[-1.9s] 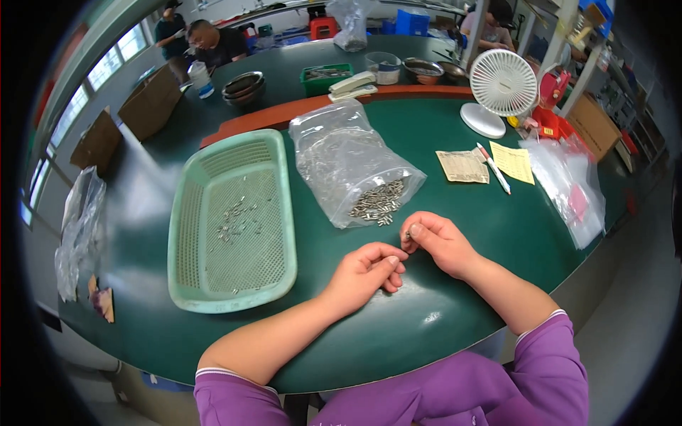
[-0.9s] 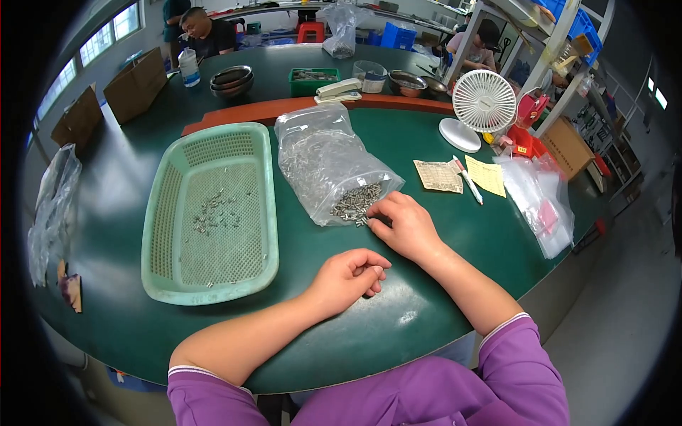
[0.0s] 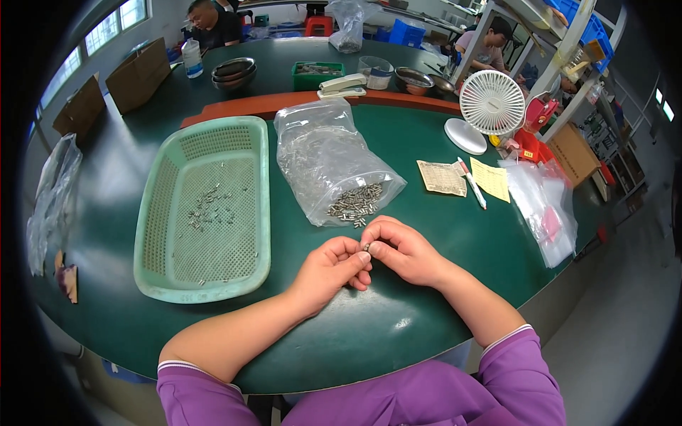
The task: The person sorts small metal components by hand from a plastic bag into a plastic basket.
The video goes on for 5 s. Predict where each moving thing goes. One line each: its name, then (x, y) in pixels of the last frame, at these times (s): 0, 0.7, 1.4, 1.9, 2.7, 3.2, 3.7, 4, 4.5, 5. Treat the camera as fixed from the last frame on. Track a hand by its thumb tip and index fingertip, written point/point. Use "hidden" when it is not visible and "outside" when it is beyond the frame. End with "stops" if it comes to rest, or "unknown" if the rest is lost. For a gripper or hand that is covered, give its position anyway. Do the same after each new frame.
small metal component: hidden hidden hidden hidden hidden (362, 224) (364, 222) (371, 231) (375, 233) (372, 253)
left hand: (362, 255)/(367, 254) (365, 259)/(366, 258) (361, 259)/(369, 256) (364, 252)/(375, 244) (380, 259)/(389, 257) (377, 270)/(386, 268) (377, 269)/(386, 269) (376, 270)/(384, 267) (366, 256)/(375, 255) (368, 255)/(371, 255)
right hand: (370, 246)/(367, 245) (373, 254)/(369, 246) (376, 253)/(366, 235) (375, 252)/(370, 243) (366, 182)/(361, 171) (375, 227)/(371, 217) (376, 223)/(374, 215) (380, 231)/(381, 224) (378, 233)/(376, 232) (378, 255)/(377, 248)

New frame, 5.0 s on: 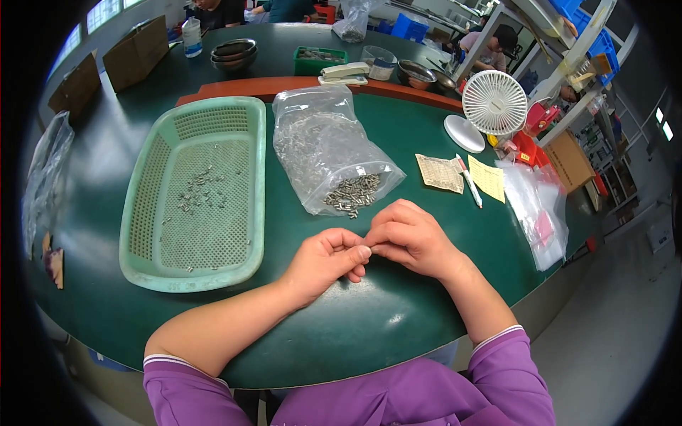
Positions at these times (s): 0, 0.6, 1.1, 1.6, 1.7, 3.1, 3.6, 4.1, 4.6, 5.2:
small metal component: hidden hidden hidden hidden hidden (369, 220) (363, 239) (365, 239) (364, 226) hidden
left hand: (364, 248)/(366, 248) (358, 243)/(365, 242) (359, 238)/(371, 235) (375, 262)/(384, 259) (377, 271)/(386, 267) (368, 254)/(374, 254) (360, 241)/(364, 241) (358, 240)/(366, 241) (358, 229)/(371, 235) (380, 274)/(387, 268)
right hand: (374, 248)/(374, 241) (372, 245)/(367, 226) (375, 236)/(377, 228) (319, 174)/(315, 154) (363, 194)/(361, 184) (374, 222)/(370, 220) (371, 239)/(371, 231) (373, 241)/(363, 223) (367, 228)/(369, 219) (364, 202)/(364, 190)

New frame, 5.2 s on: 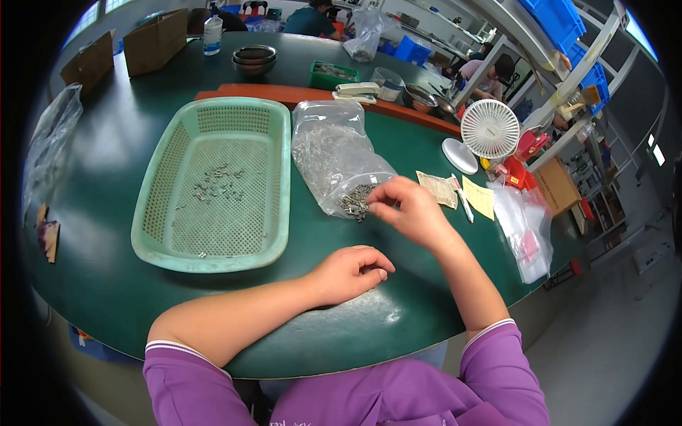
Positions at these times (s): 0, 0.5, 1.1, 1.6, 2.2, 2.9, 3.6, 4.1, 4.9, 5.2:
small metal component: hidden hidden (360, 230) (363, 242) (368, 259) (360, 248) hidden hidden hidden hidden
left hand: (382, 274)/(388, 270) (380, 275)/(386, 272) (376, 275)/(384, 272) (371, 252)/(376, 253) (362, 261)/(362, 261) (348, 246)/(350, 247) (346, 254)/(351, 249) (346, 254)/(351, 251) (350, 251)/(357, 256) (351, 256)/(359, 259)
right hand: (372, 207)/(373, 197) (365, 221)/(367, 214) (368, 233)/(371, 227) (376, 228)/(380, 221) (379, 260)/(380, 250) (384, 261)/(376, 249) (379, 265)/(372, 245) (381, 266)/(376, 248) (372, 262)/(374, 247) (376, 264)/(377, 253)

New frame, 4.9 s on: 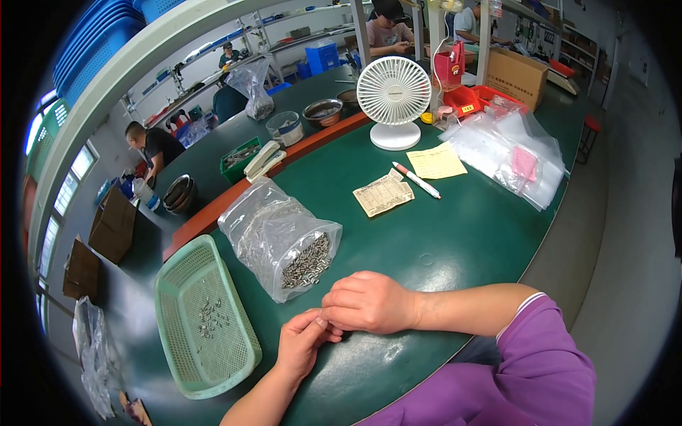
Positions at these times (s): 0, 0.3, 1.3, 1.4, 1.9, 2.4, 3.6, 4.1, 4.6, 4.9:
small metal component: hidden hidden (326, 314) (327, 315) hidden hidden hidden (331, 290) (344, 261) (345, 265)
left hand: (323, 318)/(334, 316) (325, 321)/(337, 318) (326, 317)/(331, 313) (328, 317)/(334, 313) (333, 320)/(336, 314) (333, 320)/(342, 314) (329, 317)/(346, 313) (328, 315)/(346, 305) stops
right hand: (339, 322)/(329, 312) (341, 323)/(333, 316) (340, 314)/(332, 306) (341, 315)/(331, 308) (344, 321)/(330, 317) (342, 319)/(334, 312) (350, 319)/(338, 313) (337, 289)/(333, 285) (345, 253)/(338, 261) (346, 256)/(338, 263)

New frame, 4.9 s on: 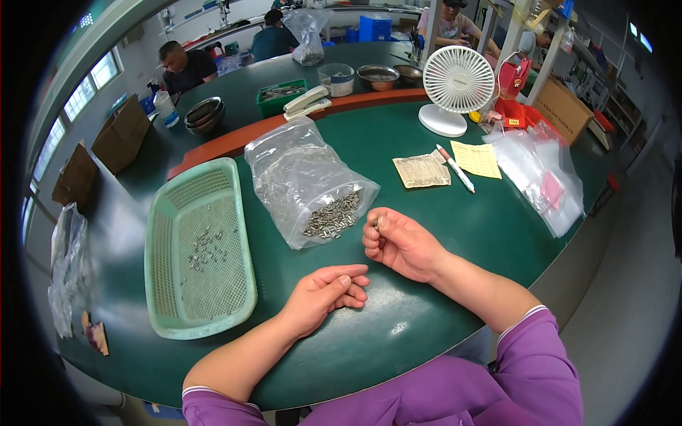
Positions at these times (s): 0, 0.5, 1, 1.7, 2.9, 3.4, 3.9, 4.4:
small metal component: (377, 226) (339, 230) hidden hidden hidden hidden hidden hidden
small metal component: hidden hidden hidden (345, 241) (333, 257) stops
left hand: (346, 277)/(364, 269) (364, 274)/(379, 265) (366, 278)/(381, 269) (363, 283)/(380, 275) (333, 260)/(338, 257) stops
right hand: (382, 217)/(370, 222) (338, 230)/(334, 226) (297, 208)/(292, 197) (352, 243)/(354, 236) (346, 262)/(338, 251) (344, 263)/(327, 245) (347, 264)/(328, 257) (343, 261)/(327, 245)

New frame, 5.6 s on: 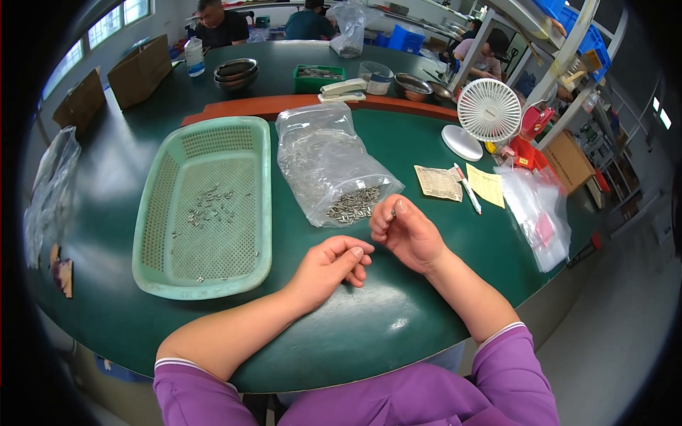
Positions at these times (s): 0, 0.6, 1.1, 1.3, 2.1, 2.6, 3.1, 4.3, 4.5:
small metal component: hidden hidden hidden (359, 221) (375, 250) (374, 264) (377, 263) hidden hidden
left hand: (359, 250)/(370, 250) (378, 268)/(383, 265) (381, 284)/(386, 283) (380, 284)/(385, 282) (369, 263)/(377, 264) (372, 265)/(375, 269) (368, 263)/(375, 265) (352, 288)/(361, 271) (344, 268)/(353, 254)
right hand: (400, 201)/(391, 219) (299, 177)/(289, 159) (367, 218)/(368, 212) (368, 222)/(369, 215) (379, 246)/(377, 247) (381, 262)/(381, 257) (384, 261)/(376, 245) (370, 226)/(372, 209) (367, 224)/(369, 213)

